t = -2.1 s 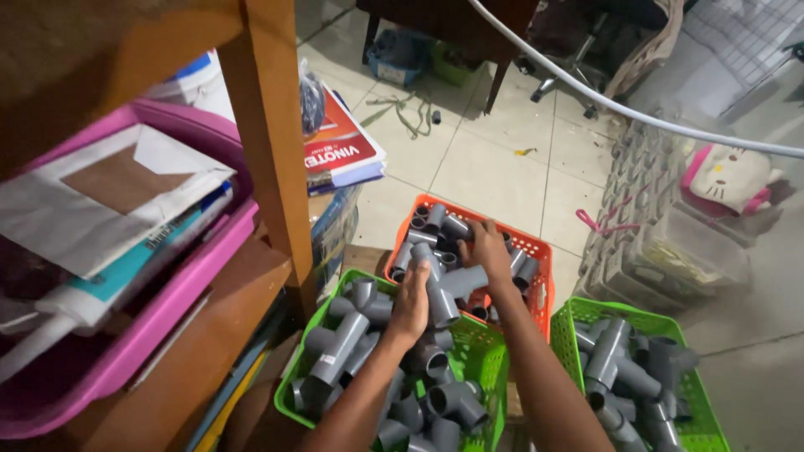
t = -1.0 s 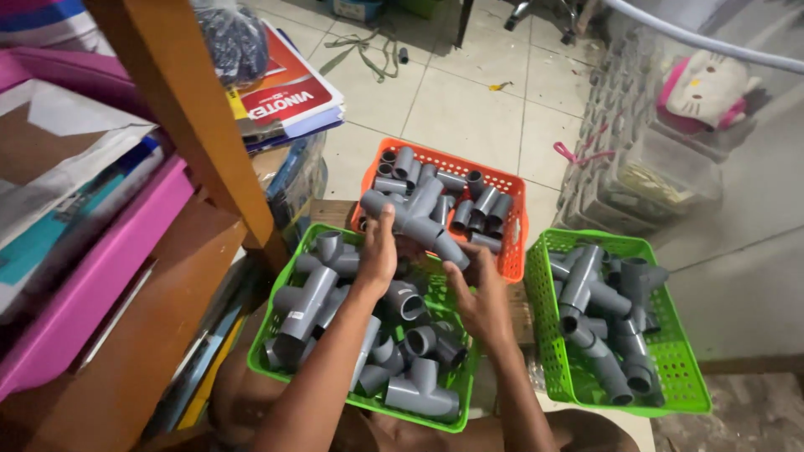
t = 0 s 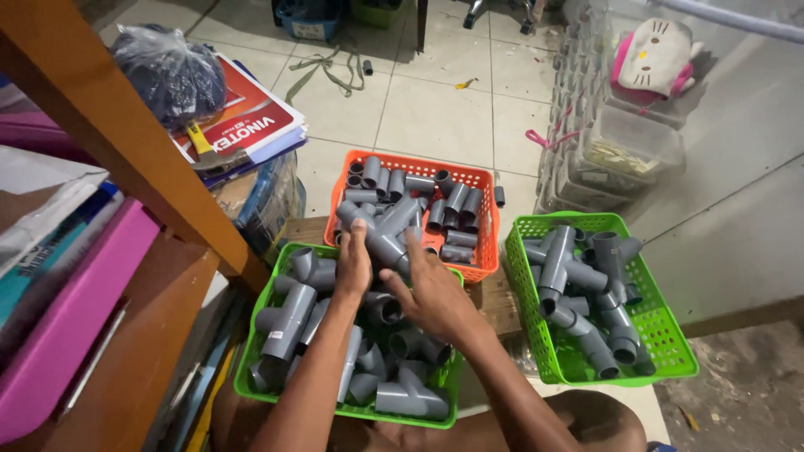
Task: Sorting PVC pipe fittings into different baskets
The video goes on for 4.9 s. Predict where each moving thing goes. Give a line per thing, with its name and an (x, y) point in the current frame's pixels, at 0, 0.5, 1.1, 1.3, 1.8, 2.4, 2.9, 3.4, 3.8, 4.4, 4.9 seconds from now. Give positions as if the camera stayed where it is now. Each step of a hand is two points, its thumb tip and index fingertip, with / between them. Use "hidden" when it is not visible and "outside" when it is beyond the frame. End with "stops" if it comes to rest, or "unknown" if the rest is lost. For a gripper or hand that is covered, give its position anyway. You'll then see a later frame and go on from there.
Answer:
grey PVC tee fitting: (383, 241) (423, 250) (670, 328) (662, 327) (652, 327) (635, 326) stops
short grey PVC pipe piece: (408, 267) (452, 275) (702, 363) (688, 358) (677, 358) (659, 359) stops
grey PVC tee fitting: (382, 308) (382, 308) (382, 308) (382, 308) (382, 308) (382, 308) (380, 303) (397, 214) (399, 216) (397, 218) (391, 213)
short grey PVC pipe piece: hidden hidden hidden hidden hidden hidden hidden hidden hidden (448, 191) (423, 205)
left hand: (364, 215)/(357, 213) (369, 222)/(392, 220) (365, 219)/(406, 226) (365, 220)/(406, 226) (399, 224)/(409, 227) (343, 253)/(349, 244) (356, 273)/(360, 254) (407, 232)/(390, 202) (408, 229)/(384, 205) (402, 219)/(380, 209) (397, 227)/(386, 195)
right hand: (380, 276)/(404, 230) (437, 278)/(441, 256) (680, 358)/(705, 336) (677, 351)/(698, 326) (608, 342)/(619, 315) (375, 335)/(381, 301) (396, 313)/(395, 289) (437, 189)/(438, 173) (441, 213)/(449, 182) (439, 200)/(456, 173) (429, 205)/(438, 187)

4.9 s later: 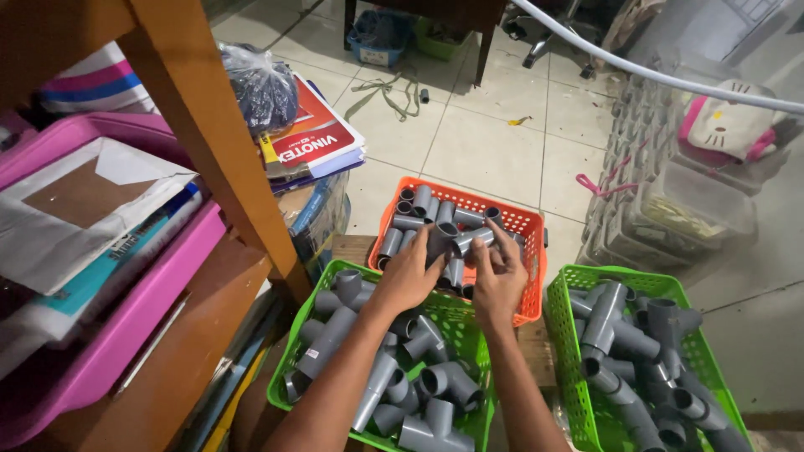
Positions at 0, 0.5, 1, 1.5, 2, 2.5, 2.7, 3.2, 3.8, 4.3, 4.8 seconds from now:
grey PVC tee fitting: (440, 242) (444, 252) (447, 255) (446, 250) (412, 233) (412, 233) (412, 232) (420, 239) (426, 241) (399, 229) (411, 226)
short grey PVC pipe piece: (474, 240) (479, 243) (476, 245) (459, 240) (383, 206) (396, 202) (397, 201) (413, 204) (426, 207) (373, 200) (375, 212)
short grey PVC pipe piece: hidden hidden hidden hidden hidden (460, 259) (457, 243) (464, 243) (454, 253) (421, 208) (422, 194)
short grey PVC pipe piece: hidden hidden hidden hidden hidden hidden hidden hidden hidden (440, 258) (452, 241)
left hand: (446, 258)/(438, 224) (448, 271)/(451, 229) (448, 275)/(455, 236) (448, 274)/(447, 234) (408, 219)/(395, 221) (414, 225)/(385, 204) (411, 226)/(384, 202) (421, 228)/(401, 203) (429, 234)/(415, 206) (386, 210)/(372, 209) (402, 221)/(369, 217)
right hand: (480, 241)/(492, 223) (481, 247)/(507, 224) (485, 250)/(500, 223) (462, 251)/(462, 220) (431, 262)/(444, 250) (447, 261)/(447, 251) (477, 244)/(464, 236) (489, 239)/(476, 229) (466, 249)/(457, 223) (431, 267)/(441, 249) (463, 249)/(460, 231)

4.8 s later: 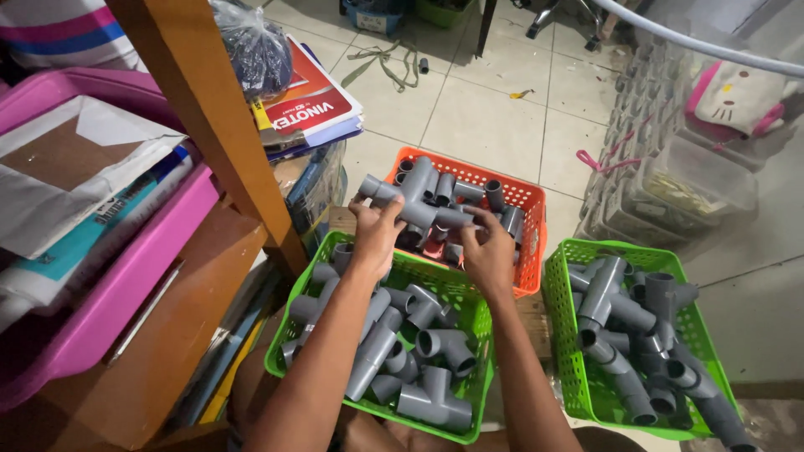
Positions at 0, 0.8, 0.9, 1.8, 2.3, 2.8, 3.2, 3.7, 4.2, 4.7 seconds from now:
grey PVC tee fitting: (410, 203) (423, 208) (425, 210) (564, 231) (698, 310) (646, 304) (636, 322) stops
short grey PVC pipe piece: (373, 188) (383, 187) (384, 187) (549, 186) (679, 270) (634, 268) (629, 280) stops
short grey PVC pipe piece: (422, 169) (436, 175) (437, 176) (613, 227) (747, 300) (689, 303) (677, 328) stops
short grey PVC pipe piece: (452, 218) (449, 227) (449, 231) (564, 268) (712, 351) (650, 344) (639, 366) stops
grey PVC tee fitting: (445, 348) (445, 348) (445, 348) (445, 348) (445, 348) (445, 348) (445, 348) (439, 339) (478, 289) (433, 210)
left hand: (401, 197)/(367, 193) (411, 196)/(375, 189) (413, 197)/(377, 187) (406, 191)/(427, 198) (410, 196)/(426, 204) (409, 197)/(424, 202) (422, 206)/(427, 206) (436, 213)/(434, 223) (424, 196)/(443, 220) (445, 209)/(429, 204)
right hand: (464, 227)/(461, 209) (448, 231)/(453, 214) (447, 233)/(454, 209) (545, 272)/(561, 266) (688, 342)/(716, 334) (645, 333)/(669, 332) (482, 369)/(488, 324) (447, 366)/(450, 330) (514, 279)/(504, 268) (464, 223)/(472, 217)

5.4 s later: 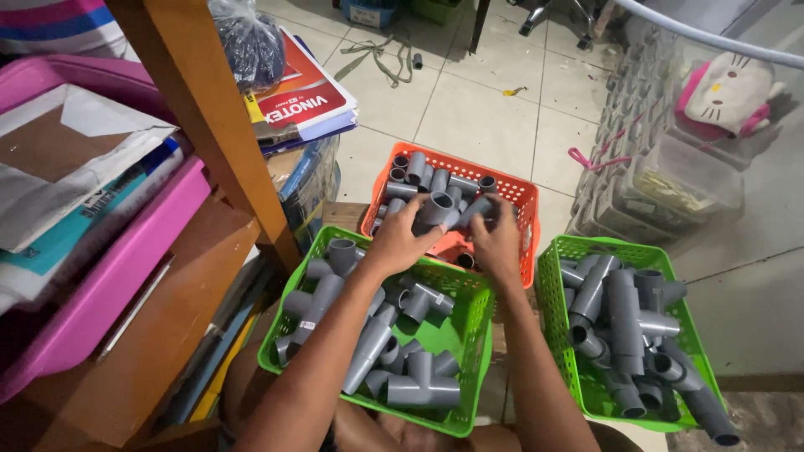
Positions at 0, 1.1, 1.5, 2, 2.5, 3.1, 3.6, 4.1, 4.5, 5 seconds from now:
grey PVC tee fitting: (436, 212) (421, 213) (419, 211) (420, 206) (422, 214) (425, 218) (415, 203) (415, 204) (415, 198) (425, 207)
short grey PVC pipe piece: (475, 212) (416, 177) (401, 176) (392, 179) (401, 181) (406, 183) (385, 179) (383, 180) (376, 186) (391, 186)
short grey PVC pipe piece: hidden hidden hidden hidden (455, 228) (462, 204) (436, 175) (436, 174) (425, 164) (443, 178)
short grey PVC pipe piece: hidden hidden hidden hidden hidden hidden (456, 209) (454, 222) (461, 208) (456, 229)
left hand: (447, 233)/(434, 200) (428, 212)/(406, 182) (416, 202)/(388, 166) (415, 195)/(381, 177) (416, 200)/(387, 175) (425, 205)/(398, 177) (403, 185)/(373, 178) (402, 185)/(373, 180) (398, 185)/(365, 182) (418, 196)/(383, 184)
right hand: (471, 218)/(485, 196) (460, 227)/(473, 203) (442, 239)/(451, 227) (440, 237)/(445, 207) (444, 230)/(445, 226) (470, 213)/(460, 212) (462, 222)/(467, 205) (443, 234)/(447, 211) (468, 209)/(474, 205) (443, 232)/(452, 209)

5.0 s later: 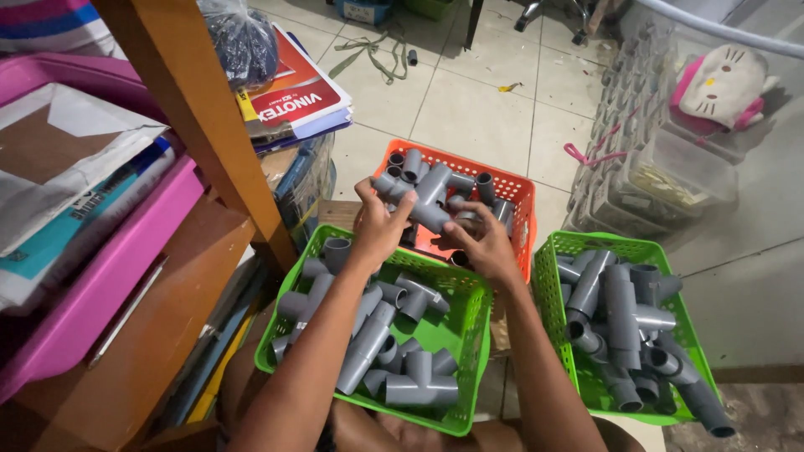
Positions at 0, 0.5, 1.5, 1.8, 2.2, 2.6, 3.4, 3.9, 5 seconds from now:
grey PVC tee fitting: (421, 206) (451, 193) (606, 246) (600, 243) (593, 242) stops
short grey PVC pipe piece: (386, 185) (423, 163) (570, 250) (568, 247) stops
short grey PVC pipe piece: (438, 176) (480, 171) (611, 244) (609, 240) (602, 228) stops
short grey PVC pipe piece: (452, 227) (469, 222) (633, 240) (629, 242) stops
grey PVC tee fitting: (366, 347) (366, 347) (366, 347) (366, 347) (366, 347) (366, 347) (364, 350) (445, 219) (437, 222)
left hand: (413, 195)/(378, 182) (426, 196)/(400, 170) (418, 196)/(407, 174) (418, 195)/(408, 175) (419, 196)/(410, 174) (421, 200)/(418, 186) (421, 201)/(425, 204) (420, 188)/(427, 209) (444, 232)/(430, 210)
right hand: (439, 230)/(448, 207) (449, 225)/(462, 204) (641, 258)/(620, 224) (634, 255)/(603, 224) (645, 249)/(618, 226) (543, 265)/(528, 236) (378, 358)/(389, 333) (465, 238)/(472, 234) (490, 182)/(495, 175)

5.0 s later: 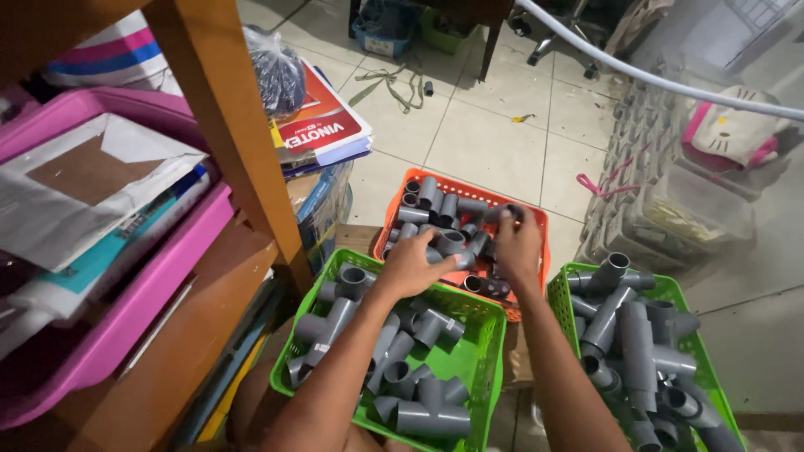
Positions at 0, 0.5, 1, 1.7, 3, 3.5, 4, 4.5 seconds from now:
grey PVC tee fitting: (451, 249) (445, 254) (442, 252) (447, 249) (441, 247) (432, 232) (445, 241) (438, 238)
short grey PVC pipe piece: (509, 217) (465, 226) (469, 226) (487, 228) (442, 216) (408, 208) (429, 211) (420, 210)
left hand: (458, 259)/(444, 236) (458, 265)/(447, 239) (457, 265)/(446, 246) (454, 263)/(451, 238) (448, 240)/(436, 201) (426, 222)/(397, 200) (450, 227)/(426, 199) (440, 224)/(417, 204)
right hand: (504, 212)/(509, 204) (475, 219)/(471, 204) (466, 237)/(479, 207) (472, 235)/(492, 217) (466, 245)/(454, 235) (443, 263)/(450, 249) (461, 261)/(462, 258) (499, 229)/(500, 210)

